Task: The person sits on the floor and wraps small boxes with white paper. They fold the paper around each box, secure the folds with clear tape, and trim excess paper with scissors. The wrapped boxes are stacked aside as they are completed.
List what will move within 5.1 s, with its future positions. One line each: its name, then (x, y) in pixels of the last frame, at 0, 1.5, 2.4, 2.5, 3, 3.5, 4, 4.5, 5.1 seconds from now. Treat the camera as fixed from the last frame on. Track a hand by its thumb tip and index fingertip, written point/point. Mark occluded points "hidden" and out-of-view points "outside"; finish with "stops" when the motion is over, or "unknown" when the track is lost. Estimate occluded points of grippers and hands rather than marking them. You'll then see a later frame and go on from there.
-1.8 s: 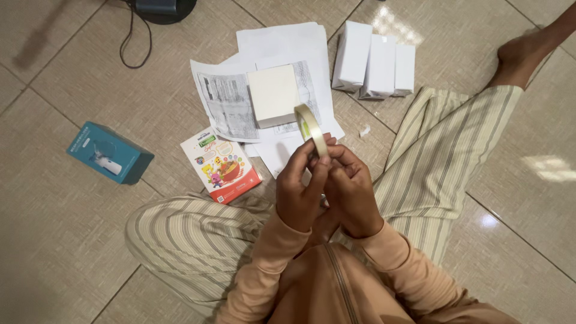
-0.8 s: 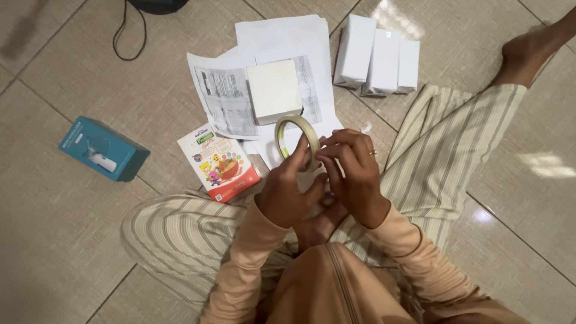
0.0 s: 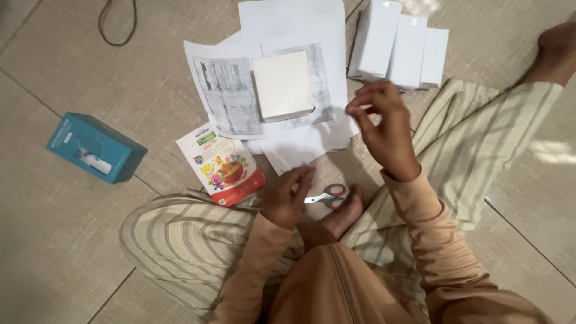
roll of clear tape: (298, 184) (296, 173) (295, 171) (295, 172) (290, 184) (284, 178) (284, 179) (298, 193) (278, 184)
scissors with red and grey handles: (325, 197) (341, 176) (339, 135) (337, 135) (352, 160) (347, 161) (341, 163) (333, 165) (333, 165)
left hand: (311, 183)/(310, 171) (306, 158)/(310, 164) (305, 158)/(308, 165) (306, 160)/(308, 167) (305, 176)/(306, 166) (310, 186)/(317, 171) (306, 197)/(313, 186) (295, 184)/(298, 173) (288, 170)/(291, 163)
right hand: (349, 110)/(349, 108) (347, 182)/(338, 172) (355, 144)/(335, 137) (356, 141)/(336, 134) (358, 186)/(342, 159) (311, 154)/(300, 144) (308, 156)/(291, 140) (331, 96)/(333, 74) (296, 184)/(279, 156)

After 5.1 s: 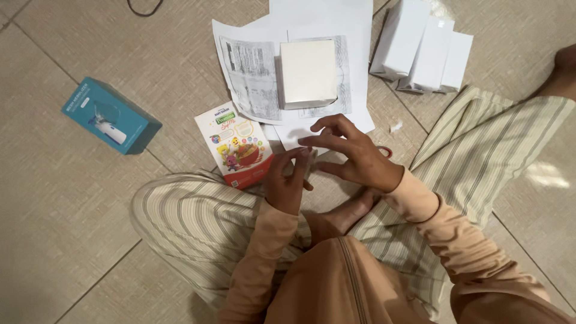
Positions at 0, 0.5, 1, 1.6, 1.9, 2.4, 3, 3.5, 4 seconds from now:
roll of clear tape: (293, 169) (295, 168) (302, 175) hidden hidden hidden hidden (299, 166) (306, 174)
scissors with red and grey handles: (376, 154) (376, 154) (376, 154) (376, 154) (376, 154) (367, 154) (350, 140) (362, 135) (385, 148)
left hand: (305, 155)/(307, 149) (311, 158)/(309, 152) (314, 165)/(298, 141) (314, 149)/(322, 150) (313, 148)/(321, 151) (307, 146)/(316, 147) (306, 148)/(314, 149) (310, 154)/(317, 154) (326, 179)/(333, 162)
right hand: (313, 170)/(301, 139) (319, 156)/(313, 147) (320, 106)/(317, 105) (304, 99)/(305, 85) (346, 106)/(352, 92) (375, 165)/(372, 149) (365, 154)/(347, 135) (374, 145)/(362, 133) (343, 156)/(344, 137)

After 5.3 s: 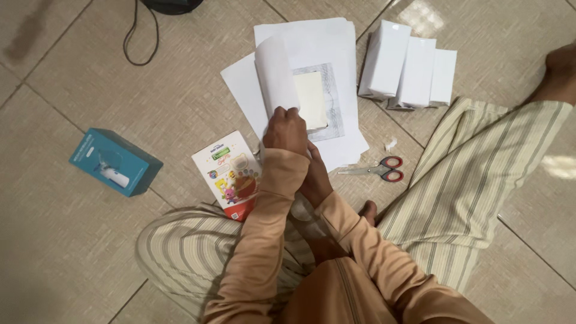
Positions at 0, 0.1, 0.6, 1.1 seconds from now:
left hand: (295, 125)/(294, 114) (297, 124)/(296, 117) (285, 112)/(295, 118) (290, 121)/(288, 120)

